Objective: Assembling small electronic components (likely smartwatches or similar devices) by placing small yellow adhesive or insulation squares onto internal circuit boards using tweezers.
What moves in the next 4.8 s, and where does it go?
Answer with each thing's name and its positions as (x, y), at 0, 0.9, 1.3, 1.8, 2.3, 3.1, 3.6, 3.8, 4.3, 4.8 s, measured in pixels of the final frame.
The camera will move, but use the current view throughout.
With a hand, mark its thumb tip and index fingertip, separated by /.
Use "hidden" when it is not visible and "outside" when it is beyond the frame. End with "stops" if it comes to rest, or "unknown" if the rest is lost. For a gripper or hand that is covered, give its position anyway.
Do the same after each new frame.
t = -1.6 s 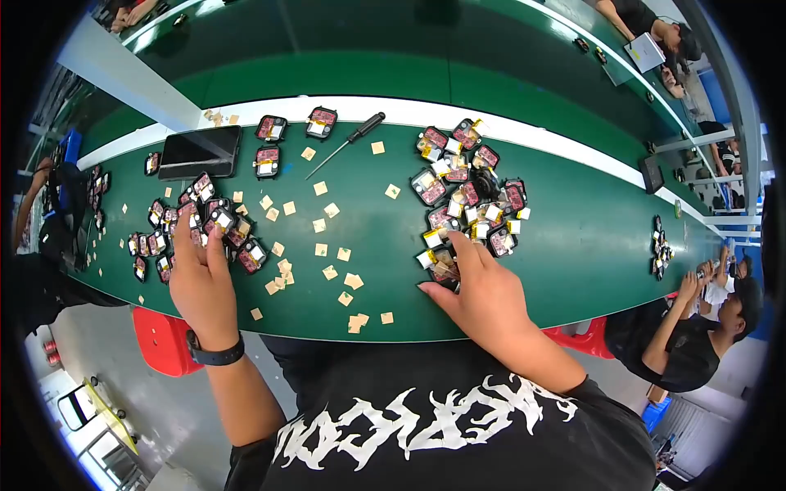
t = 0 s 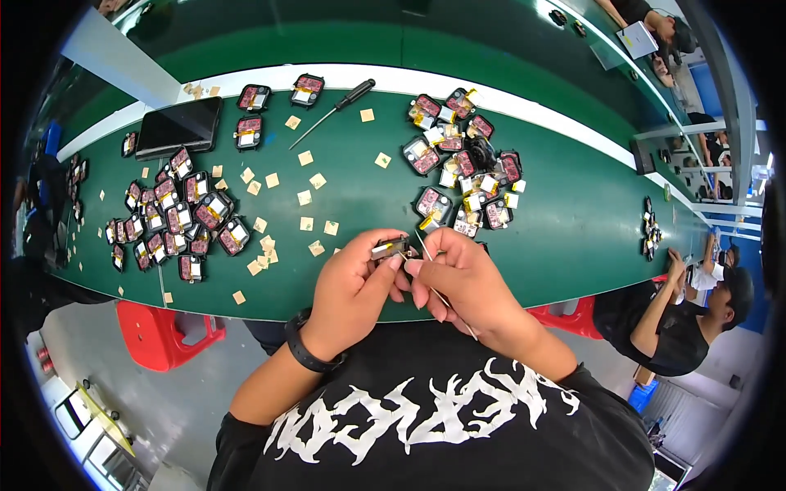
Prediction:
metal tweezers: (445, 288) (449, 247) (440, 248) (449, 261) (446, 268) (446, 265) (443, 242) (445, 247) (446, 261) (437, 264)
black watch case with red circuit board: (393, 250) (394, 252) (396, 256) (396, 253) (400, 257) (401, 256) (404, 261) (405, 265) (395, 277) (396, 297)
tan adhesive backing square: hidden hidden (413, 232) (423, 238) (423, 250) (426, 248) (429, 218) (423, 224) (425, 237) (435, 316)
left hand: (395, 259)/(403, 240) (397, 264)/(403, 232) (396, 267)/(402, 236) (393, 268)/(403, 236) (392, 266)/(406, 245) (394, 270)/(407, 244) (400, 279)/(414, 248) (400, 282)/(413, 252) (395, 298)/(408, 255) (368, 307)/(381, 280)
right hand: (409, 266)/(423, 265) (424, 258)/(432, 248) (416, 256)/(415, 238) (418, 268)/(427, 261) (415, 274)/(428, 270) (413, 271)/(411, 260) (407, 264)/(410, 244) (408, 268)/(412, 255) (405, 272)/(409, 262) (411, 291)/(412, 284)

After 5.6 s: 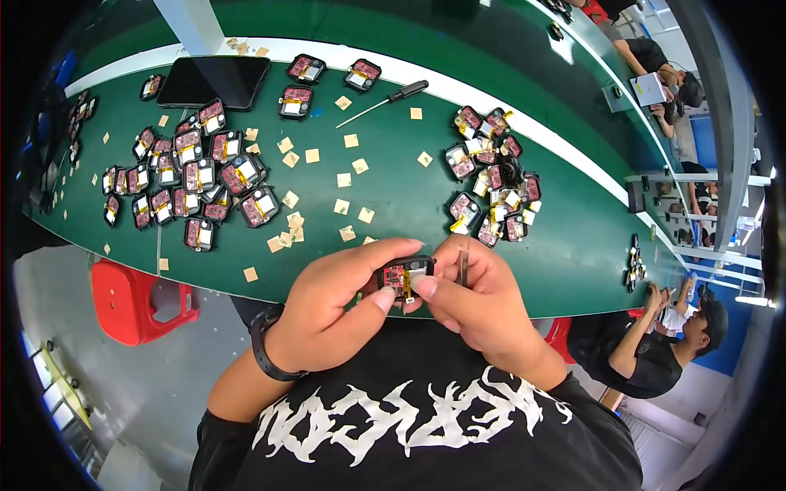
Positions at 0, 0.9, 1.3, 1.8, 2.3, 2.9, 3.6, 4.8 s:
metal tweezers: (462, 268) (468, 301) (450, 324) (419, 323) (422, 337) (425, 329) (421, 341) (413, 361)
black watch case with red circuit board: (405, 279) (389, 278) (395, 290) (402, 302) (407, 312) (403, 304) (404, 313) (397, 333)
left hand: (383, 292)/(409, 248) (362, 276)/(397, 244) (369, 297)/(405, 257) (379, 308)/(408, 265) (380, 316)/(409, 277) (380, 310)/(413, 270) (380, 318)/(411, 278) (370, 337)/(401, 295)
right hand: (421, 282)/(434, 281) (432, 314)/(467, 291) (478, 324)/(471, 304) (458, 326)/(455, 308) (467, 340)/(452, 318) (469, 333)/(457, 312) (462, 348)/(450, 324) (454, 364)/(442, 348)

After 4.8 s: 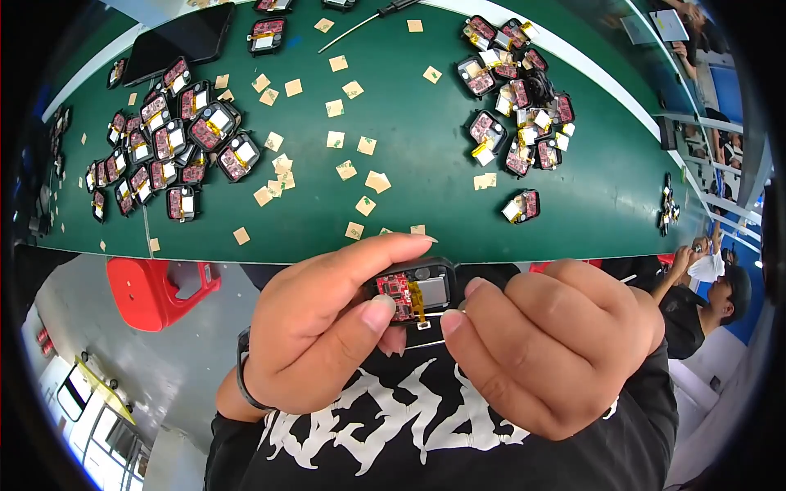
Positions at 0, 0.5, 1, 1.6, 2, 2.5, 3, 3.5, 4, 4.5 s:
metal tweezers: (435, 329) (432, 289) (496, 252) (447, 302) (500, 156) (486, 150) (472, 162) (457, 176) (464, 231) (472, 227)
black watch case with red circuit board: (414, 291) (399, 259) (373, 258) (380, 256) (241, 160) (187, 131) (200, 124) stops
black watch case with red circuit board: (486, 131) (486, 131) (486, 131) (486, 131) (491, 134) (492, 126) (461, 161) (408, 181) stops
left hand: (377, 302)/(415, 242) (383, 280)/(394, 226) (348, 267)/(366, 219) (334, 274)/(361, 209) (231, 178)/(230, 148) (177, 128)/(163, 109) (379, 191)/(373, 149) (406, 199)/(410, 160) (398, 198)/(394, 171) (399, 198)/(397, 172)
right hand: (487, 330)/(472, 313) (485, 297)/(470, 280) (469, 257)/(475, 223) (426, 292)/(428, 260) (485, 162)/(508, 130) (475, 155)/(504, 117) (458, 184)/(472, 139) (455, 198)/(451, 180) (438, 207)/(445, 208) (434, 202)/(451, 203)

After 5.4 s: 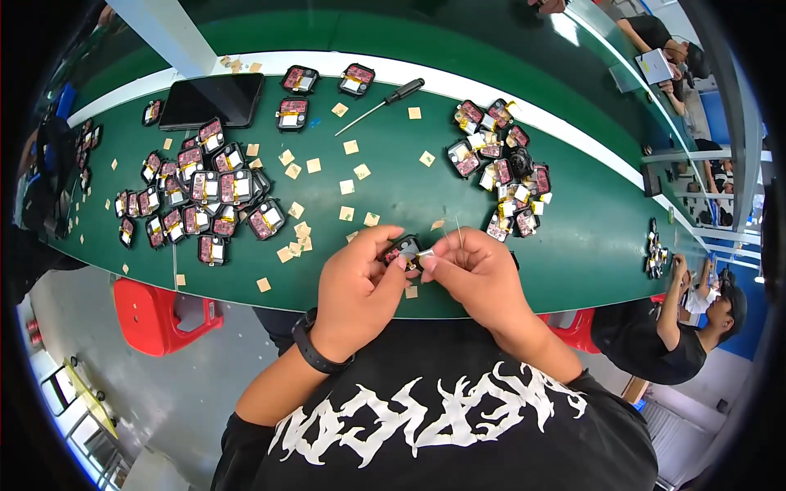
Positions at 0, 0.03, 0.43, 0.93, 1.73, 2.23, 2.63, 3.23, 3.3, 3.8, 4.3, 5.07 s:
metal tweezers: (461, 245) (460, 245) (448, 252) (450, 234) (436, 263) (455, 280) (476, 301) (446, 320) (442, 321) (422, 334) (417, 336) (414, 330)
black watch case with red circuit board: (403, 253) (402, 254) (402, 252) (401, 255) (400, 286) (407, 314) (398, 309) (394, 311) (394, 312) (401, 315) (402, 315) (403, 308)
tan adhesive backing square: (437, 225) (436, 224) (422, 234) (435, 211) (415, 249) hidden hidden hidden hidden hidden hidden hidden
left hand: (400, 258)/(399, 238) (400, 258)/(399, 239) (400, 259)/(401, 244) (396, 264)/(401, 244) (397, 292)/(407, 270) (381, 329)/(414, 278) (380, 324)/(406, 275) (374, 323)/(403, 275) (375, 322)/(403, 275) (381, 322)/(409, 282) stops
right hand: (426, 260)/(427, 261) (425, 260)/(427, 261) (420, 258)/(419, 261) (412, 246)/(419, 245) (410, 285)/(418, 284) (421, 314)/(432, 302) (457, 307)/(486, 309) (469, 326)/(453, 316) (472, 327)/(457, 313) (460, 340)/(443, 321) (457, 342)/(443, 324) (454, 340)/(440, 318)

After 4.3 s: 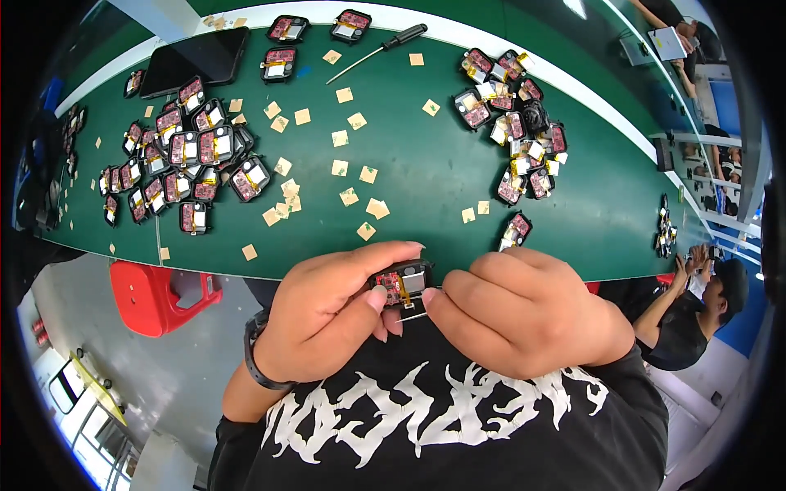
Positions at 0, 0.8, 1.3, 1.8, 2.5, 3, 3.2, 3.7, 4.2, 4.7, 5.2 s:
metal tweezers: (420, 307) (417, 300) (414, 312) (414, 315) (415, 303) (443, 284) (445, 266) (496, 150) (474, 124) (476, 119) (430, 213)
black watch case with red circuit board: (402, 284) (404, 278) (405, 289) (404, 291) (396, 282) (374, 255) (374, 259) (221, 173) hidden hidden hidden
black watch case with red circuit board: (472, 108) (472, 108) (472, 108) (472, 108) (472, 108) (472, 108) (472, 108) (472, 108) (471, 107) (471, 107) (392, 217)
left hand: (374, 291)/(412, 249) (376, 290)/(409, 245) (372, 293)/(409, 258) (374, 301)/(412, 258) (385, 293)/(406, 259) (362, 271)/(377, 224) (356, 278)/(375, 232) (211, 193)/(212, 164) (155, 137)/(138, 118) (354, 229)/(358, 213) (392, 226)/(395, 179)
right hand: (466, 315)/(451, 293) (462, 312)/(447, 286) (458, 321)/(445, 299) (460, 320)/(444, 299) (466, 312)/(447, 285) (471, 290)/(459, 268) (465, 274)/(459, 254) (488, 161)/(500, 131) (479, 140)/(481, 111) (484, 131)/(479, 107) (434, 237)/(433, 212)

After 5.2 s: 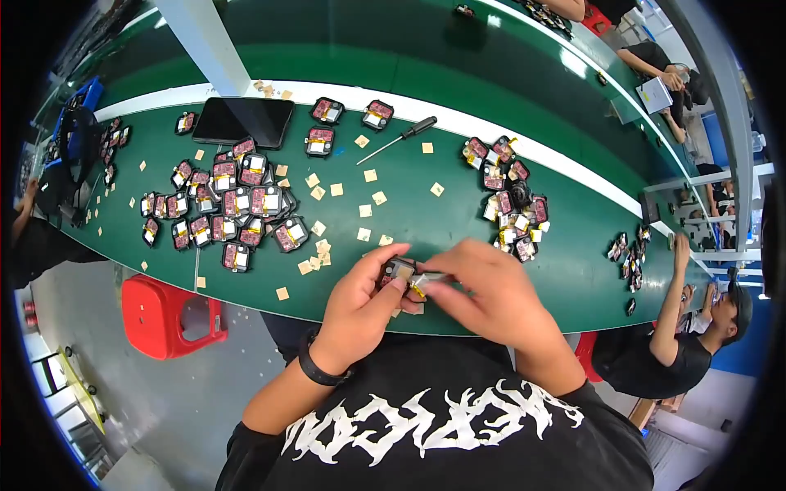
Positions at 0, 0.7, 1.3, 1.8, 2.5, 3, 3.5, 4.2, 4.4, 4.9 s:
metal tweezers: (432, 274) (439, 286) (438, 284) (438, 283) (452, 285) (429, 285) (446, 267) (446, 269) (442, 277) (450, 292)
black watch case with red circuit board: (403, 276) (400, 281) (393, 285) (393, 284) (396, 285) (392, 282) (397, 286) (400, 288) (401, 296) (405, 309)
tan adhesive backing square: (404, 271) (404, 273) (423, 272) (419, 266) (423, 267) hidden hidden (426, 253) (430, 261) (439, 276)
left hand: (402, 284)/(406, 247) (397, 291)/(399, 256) (394, 294)/(401, 256) (390, 293)/(397, 253) (388, 298)/(404, 258) (391, 288)/(401, 258) (396, 301)/(409, 268) (403, 300)/(407, 273) (405, 307)/(405, 283) (396, 326)/(410, 291)
right hand: (434, 292)/(435, 273) (415, 294)/(437, 292) (433, 298)/(452, 291) (418, 299)/(418, 297) (425, 293)/(423, 287) (413, 291)/(410, 284) (413, 280)/(418, 276) (409, 288)/(414, 286) (411, 293)/(421, 290) (416, 317)/(428, 309)

